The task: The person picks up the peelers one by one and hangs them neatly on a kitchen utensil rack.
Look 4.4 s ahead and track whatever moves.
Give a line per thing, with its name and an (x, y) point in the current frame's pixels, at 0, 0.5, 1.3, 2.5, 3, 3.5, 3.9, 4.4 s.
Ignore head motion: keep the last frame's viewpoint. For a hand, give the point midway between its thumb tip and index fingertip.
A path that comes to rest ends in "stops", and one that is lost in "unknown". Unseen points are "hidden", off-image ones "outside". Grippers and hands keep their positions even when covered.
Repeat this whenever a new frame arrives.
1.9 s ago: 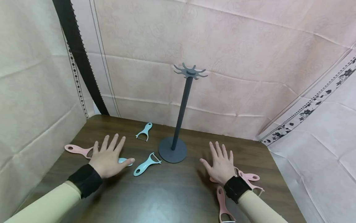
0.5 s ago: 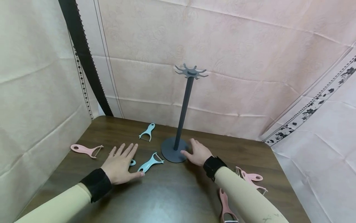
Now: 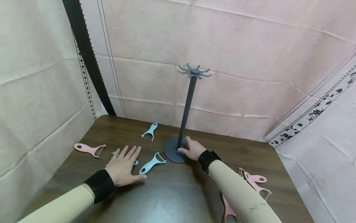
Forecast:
light blue peeler: (152, 163) (152, 163) (152, 163) (153, 158) (151, 156) (151, 141) (151, 122) (167, 94)
left hand: (142, 161) (148, 162) (148, 166) (148, 160) (146, 157) (147, 140) (149, 118) (165, 89)

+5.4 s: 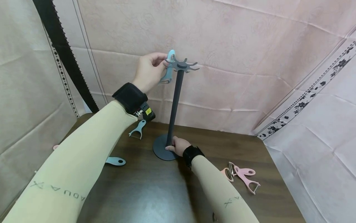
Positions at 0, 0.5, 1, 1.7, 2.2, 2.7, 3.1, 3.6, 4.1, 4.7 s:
left hand: (168, 59) (170, 65) (168, 69) (153, 92) (142, 119) (140, 130) (140, 131) (136, 132) (136, 132) (133, 130)

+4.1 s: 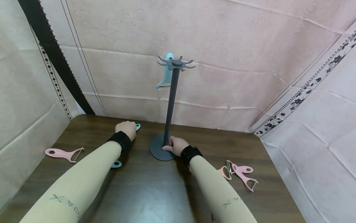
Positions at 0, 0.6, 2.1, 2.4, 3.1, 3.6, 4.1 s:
light blue peeler: (137, 128) (137, 130) (138, 97) (143, 83) (153, 75) (155, 75) (157, 73)
left hand: (132, 133) (129, 131) (135, 96) (141, 84) (151, 76) (153, 76) (155, 74)

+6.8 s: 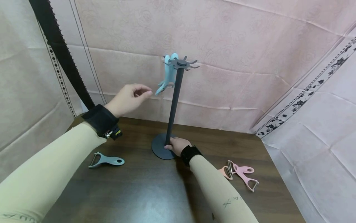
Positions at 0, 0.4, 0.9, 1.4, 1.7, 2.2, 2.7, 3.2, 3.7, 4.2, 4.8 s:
light blue peeler: (107, 160) (107, 160) (107, 160) (111, 160) (110, 161) (108, 160) (110, 156) (109, 154) (112, 147) (119, 128) (130, 111)
left hand: (150, 92) (138, 121) (121, 147) (111, 163) (106, 164) (104, 163) (103, 159) (100, 155) (107, 149) (116, 132) (128, 111)

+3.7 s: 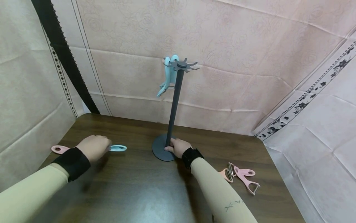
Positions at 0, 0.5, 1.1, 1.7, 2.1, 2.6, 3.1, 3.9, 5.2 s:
light blue peeler: (113, 148) (120, 129) (130, 112) (139, 97) (147, 88) (155, 82) (157, 80) (159, 80) (162, 85)
left hand: (108, 149) (116, 132) (129, 112) (137, 97) (145, 88) (152, 83) (155, 81) (157, 81) (157, 90)

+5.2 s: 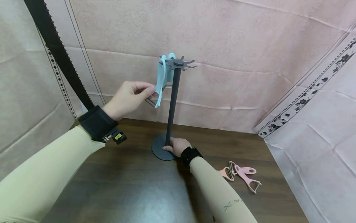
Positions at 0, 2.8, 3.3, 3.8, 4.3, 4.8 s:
pink peeler: hidden hidden hidden hidden (95, 130) (107, 114)

